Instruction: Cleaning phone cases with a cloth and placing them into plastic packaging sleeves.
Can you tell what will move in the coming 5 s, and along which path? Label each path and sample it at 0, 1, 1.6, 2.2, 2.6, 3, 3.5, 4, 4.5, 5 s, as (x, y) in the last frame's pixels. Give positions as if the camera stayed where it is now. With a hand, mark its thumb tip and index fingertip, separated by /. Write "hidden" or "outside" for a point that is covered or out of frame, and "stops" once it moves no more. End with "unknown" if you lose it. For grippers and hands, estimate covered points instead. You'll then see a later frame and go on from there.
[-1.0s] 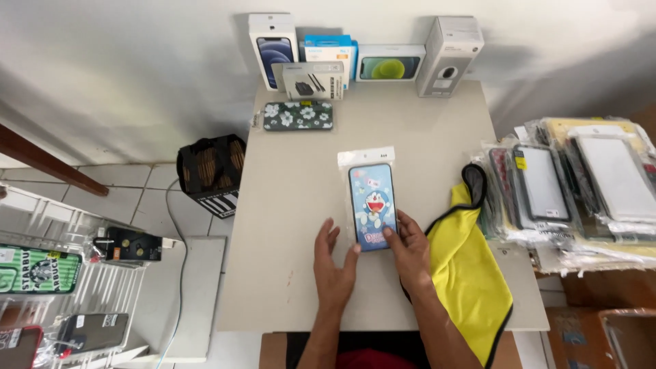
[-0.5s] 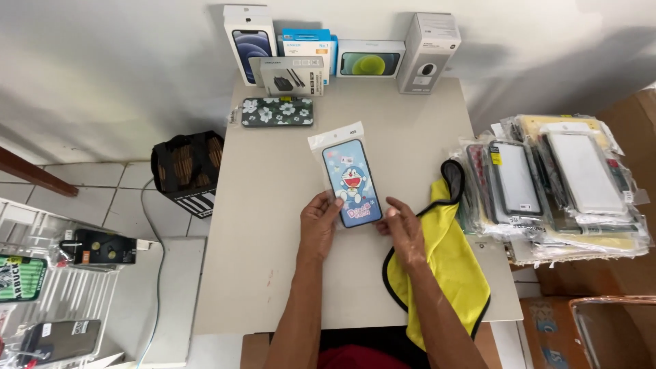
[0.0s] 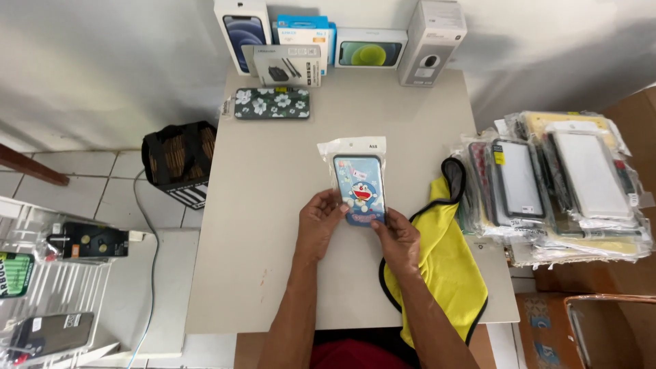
blue Doraemon phone case in plastic sleeve: (359, 187) (340, 197) (359, 196) (356, 209) (361, 232) (364, 248) (363, 263) (356, 245) (363, 233) (356, 217)
left hand: (349, 207)/(340, 192) (341, 208)/(343, 203) (284, 197)/(327, 185) (341, 208)/(336, 198) (350, 218)/(348, 209) (358, 217)/(355, 215) (359, 217)/(354, 221) (339, 193)/(343, 205) (348, 200)/(350, 207) (339, 196)/(339, 200)
right hand: (368, 222)/(377, 208) (382, 218)/(402, 196) (383, 217)/(385, 218) (379, 229)/(385, 204) (373, 233)/(371, 218) (371, 225)/(370, 225) (373, 219)/(372, 223) (353, 233)/(358, 236) (374, 219)/(369, 229) (364, 230)/(366, 219)

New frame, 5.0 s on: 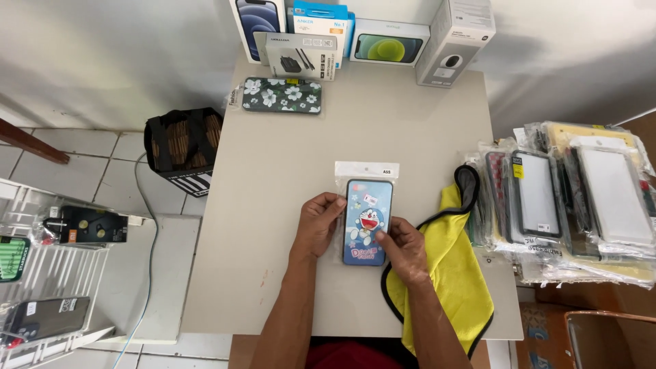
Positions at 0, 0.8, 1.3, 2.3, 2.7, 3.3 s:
blue Doraemon phone case in plastic sleeve: (366, 219) (372, 197) (366, 190) (366, 194) (351, 196) (291, 165)
left hand: (350, 197)/(349, 201) (365, 219)/(359, 205) (365, 216)/(354, 203) (371, 227)/(366, 199) (325, 193)/(320, 183) (265, 176)/(251, 169)
right hand: (373, 233)/(375, 222) (380, 228)/(382, 213) (387, 226)/(397, 201) (391, 222)/(406, 200) (386, 218)/(401, 205) (319, 195)/(322, 169)

